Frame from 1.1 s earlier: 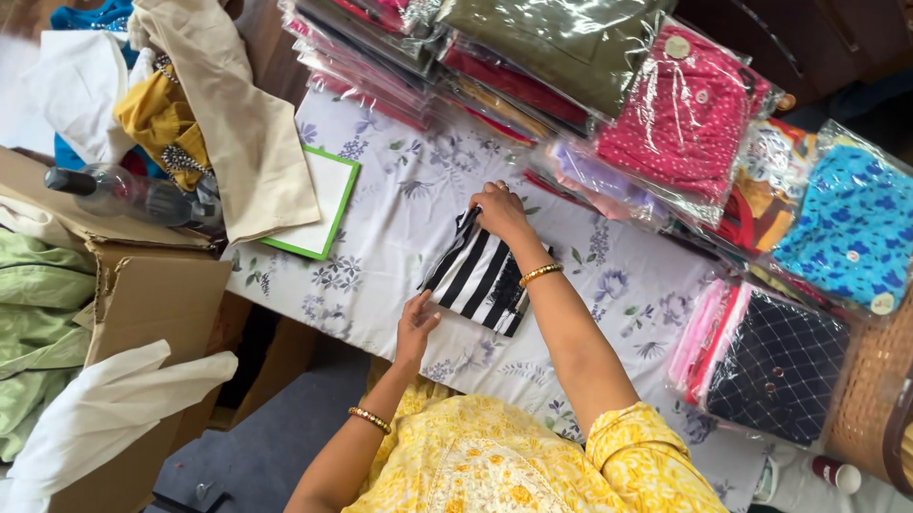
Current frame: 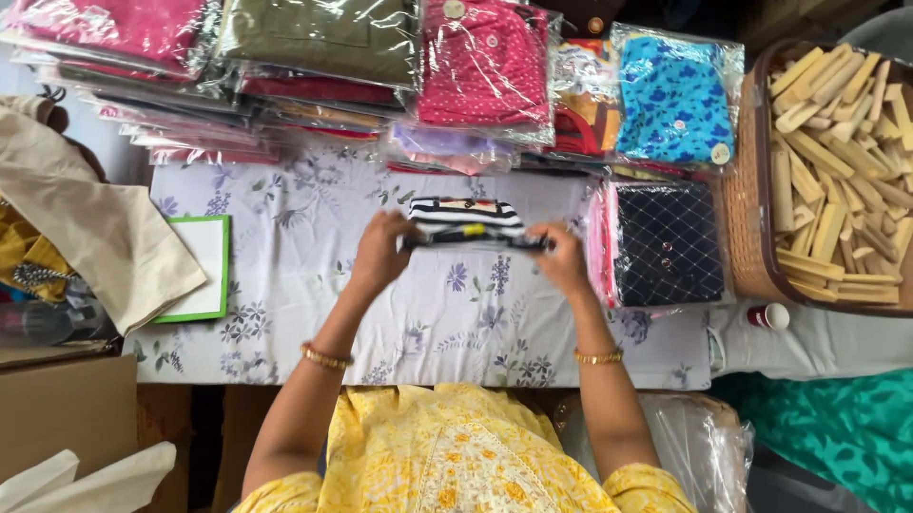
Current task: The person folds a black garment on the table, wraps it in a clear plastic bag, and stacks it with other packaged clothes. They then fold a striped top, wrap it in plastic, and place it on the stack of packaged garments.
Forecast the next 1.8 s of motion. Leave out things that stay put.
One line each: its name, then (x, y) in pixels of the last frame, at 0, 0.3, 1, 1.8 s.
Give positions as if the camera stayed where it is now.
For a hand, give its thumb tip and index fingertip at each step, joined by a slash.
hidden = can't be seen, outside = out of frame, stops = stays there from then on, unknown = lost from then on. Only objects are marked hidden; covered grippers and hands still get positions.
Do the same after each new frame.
black and white striped top: (468, 224) (455, 276) (462, 280) (457, 269)
left hand: (410, 244)/(420, 236) (391, 322)/(407, 310) (458, 264)/(453, 229) (412, 342)/(414, 312)
right hand: (523, 247)/(529, 234) (508, 319)/(497, 304) (467, 265)/(478, 231) (504, 332)/(510, 310)

